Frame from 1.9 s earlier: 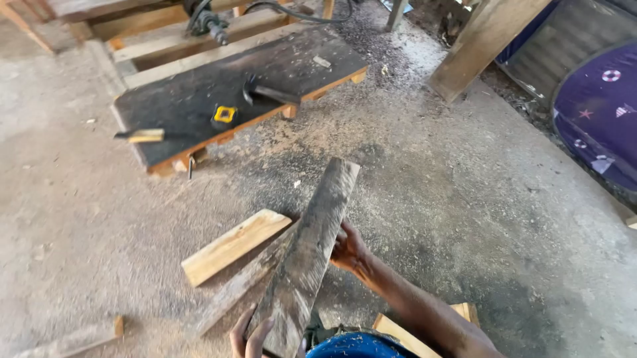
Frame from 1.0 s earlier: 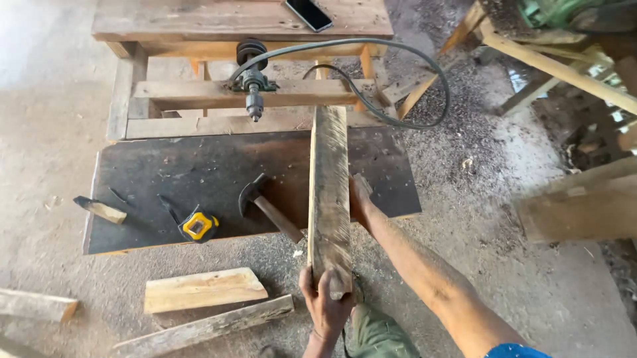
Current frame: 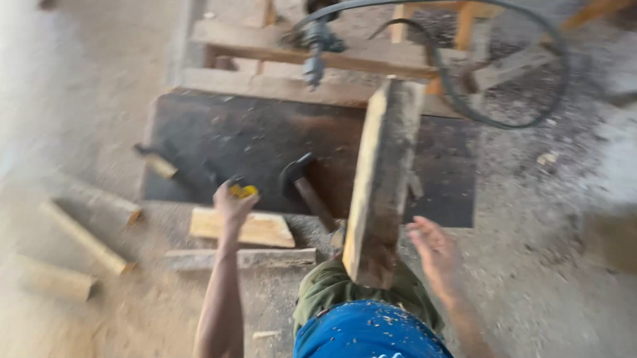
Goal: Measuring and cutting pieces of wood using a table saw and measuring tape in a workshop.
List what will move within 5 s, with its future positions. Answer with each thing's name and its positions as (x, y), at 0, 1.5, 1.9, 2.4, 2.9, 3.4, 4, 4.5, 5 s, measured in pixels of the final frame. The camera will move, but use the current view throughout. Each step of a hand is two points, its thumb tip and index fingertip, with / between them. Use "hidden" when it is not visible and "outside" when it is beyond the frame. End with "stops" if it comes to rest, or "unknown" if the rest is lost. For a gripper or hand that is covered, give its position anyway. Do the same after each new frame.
thick wood block with dark weathered edge: (383, 181) (383, 181) (383, 181) (383, 181) (383, 181) (382, 170) (364, 196) (367, 176) (390, 152)
yellow and black tape measure: (242, 191) (482, 217) (483, 215) (480, 244) (479, 244) (476, 250) (471, 246) (464, 253) (479, 283)
left hand: (257, 196)/(230, 181) (369, 189)/(363, 202) (371, 189)/(364, 200) (368, 223)/(361, 230) (367, 222)/(360, 229) (403, 264)/(368, 215) (345, 264)/(341, 235) (340, 196)/(356, 192) (371, 155)/(397, 158)
right hand: (414, 231)/(414, 218) (493, 237)/(462, 204) (494, 236)/(461, 203) (493, 262)/(456, 229) (494, 262)/(457, 230) (476, 265)/(459, 230) (469, 254)/(459, 225) (464, 263)/(451, 232) (475, 296)/(470, 252)

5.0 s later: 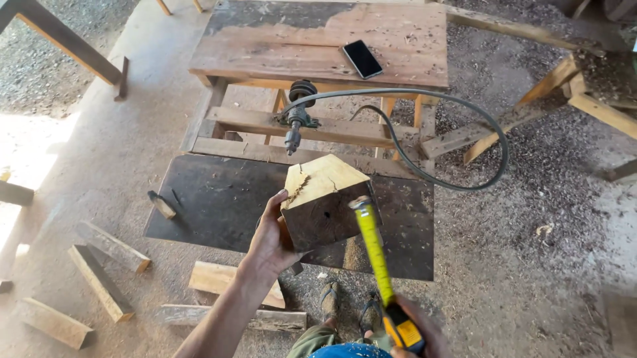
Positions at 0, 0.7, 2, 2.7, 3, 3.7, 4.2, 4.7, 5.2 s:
thick wood block with dark weathered edge: (323, 199) (328, 205) (321, 209) (318, 210) (318, 211) (317, 210) (316, 210) (317, 214) (320, 217)
yellow and black tape measure: (404, 329) (365, 349) (388, 347) (396, 345) (397, 346) (398, 344) (397, 345) (398, 348) (398, 350)
left hand: (286, 191)/(316, 199) (292, 200)/(322, 210) (286, 205)/(307, 205) (288, 206)/(308, 207) (287, 207)/(307, 207) (285, 208)/(306, 208) (284, 209)/(304, 209) (287, 213)/(303, 213) (288, 217)/(304, 216)
right hand: (396, 341)/(401, 300) outside/(360, 315) outside/(387, 311) outside/(396, 310) outside/(395, 308) outside/(393, 306) outside/(394, 308) outside/(394, 311) outside/(394, 312)

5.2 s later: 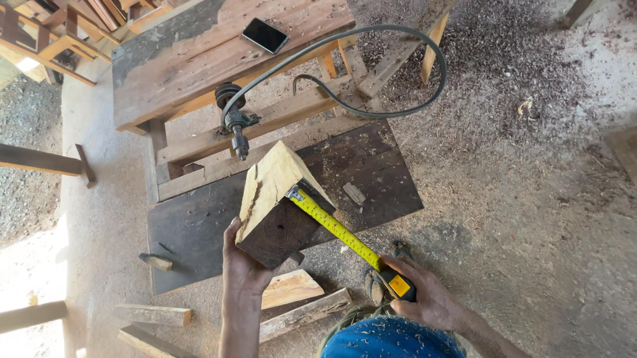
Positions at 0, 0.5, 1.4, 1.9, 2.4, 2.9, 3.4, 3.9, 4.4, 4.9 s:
thick wood block with dark weathered edge: (282, 203) (304, 226) (320, 233) (315, 228) (314, 228) (315, 231) (317, 227) (328, 225) (328, 227) (336, 224)
yellow and black tape measure: (398, 285) (417, 264) (367, 184) stops
left hand: (239, 220)/(260, 211) (289, 274)/(307, 261) (315, 278)/(319, 267) (322, 254)/(292, 253) (315, 259)/(296, 252) (319, 262)/(299, 253) (325, 268)/(315, 261) (330, 264)/(326, 262) (340, 266)/(318, 269) (361, 286)/(316, 281)
right hand: (394, 304)/(383, 253) (411, 281)/(405, 241) (354, 202)/(361, 167) (342, 212)/(346, 199) (298, 240)/(305, 242) (301, 229)/(310, 235) (331, 247)/(335, 217) (361, 260)/(364, 245) (364, 253)/(365, 247) (355, 225)/(363, 236)

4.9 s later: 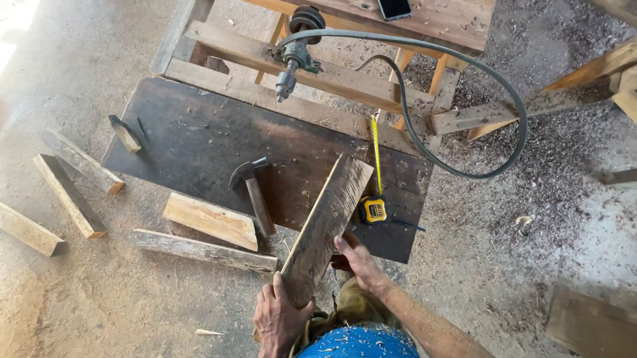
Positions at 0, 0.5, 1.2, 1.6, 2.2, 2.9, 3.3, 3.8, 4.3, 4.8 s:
thick wood block with dark weathered edge: (324, 229) (323, 237) (297, 297) outside outside outside outside outside outside outside
left hand: (312, 303)/(273, 270) (329, 279)/(291, 245) outside/(256, 324) outside outside outside outside outside outside outside
right hand: (341, 242)/(338, 251) (329, 255)/(327, 242) (330, 249)/(320, 243) outside/(182, 347) outside outside outside outside outside outside

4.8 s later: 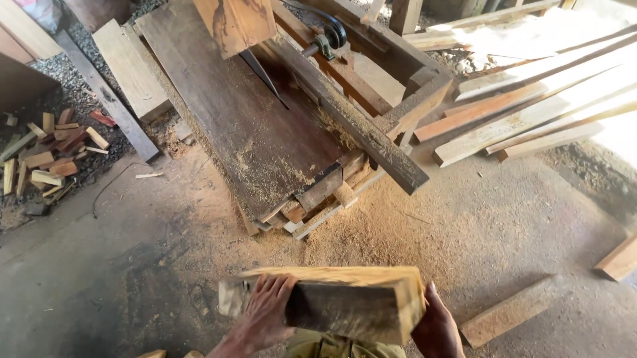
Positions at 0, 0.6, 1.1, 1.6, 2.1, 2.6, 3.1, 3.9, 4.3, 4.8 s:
thick wood block with dark weathered edge: (323, 301) (288, 201) (273, 176) (261, 172) (317, 226) (301, 241) (275, 255) (267, 228) (270, 228) (306, 242)
left hand: (310, 335)/(294, 274) (264, 197)/(296, 177) (277, 228)/(280, 224) (293, 223)/(305, 215) (304, 264)/(303, 266) (278, 277)/(286, 276) (242, 285)/(255, 283) (179, 238)/(244, 257) (187, 241)/(250, 255) (272, 263)/(299, 276)
right hand: (429, 285)/(405, 282) (363, 243)/(336, 250) (345, 224)/(349, 222) (289, 239)/(298, 193) (364, 287)/(364, 260) (323, 316)/(334, 282) (285, 332)/(306, 301) (308, 284)/(302, 252) (317, 279)/(310, 248) (371, 294)/(368, 274)

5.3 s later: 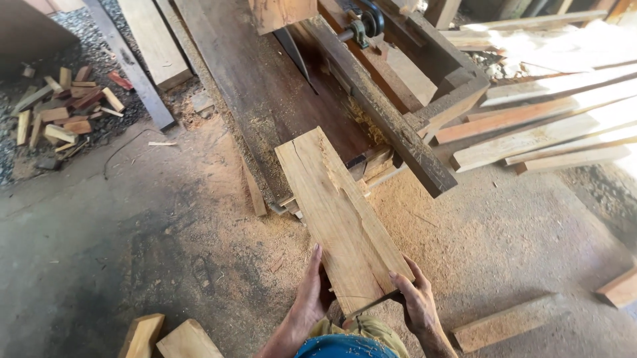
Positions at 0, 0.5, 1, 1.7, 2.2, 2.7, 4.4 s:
thick wood block with dark weathered edge: (340, 221) (339, 217) (318, 201) (313, 205) (299, 232) (301, 336) hidden
left hand: (315, 248)/(326, 256) (328, 244)/(329, 250) (327, 234)/(323, 237) (320, 238)/(321, 241) (321, 301)/(321, 290) (283, 346)/(299, 342) unknown
right hand: (394, 275)/(397, 255) (395, 268)/(395, 250) (381, 240)/(369, 244) (368, 259)/(378, 249) unknown

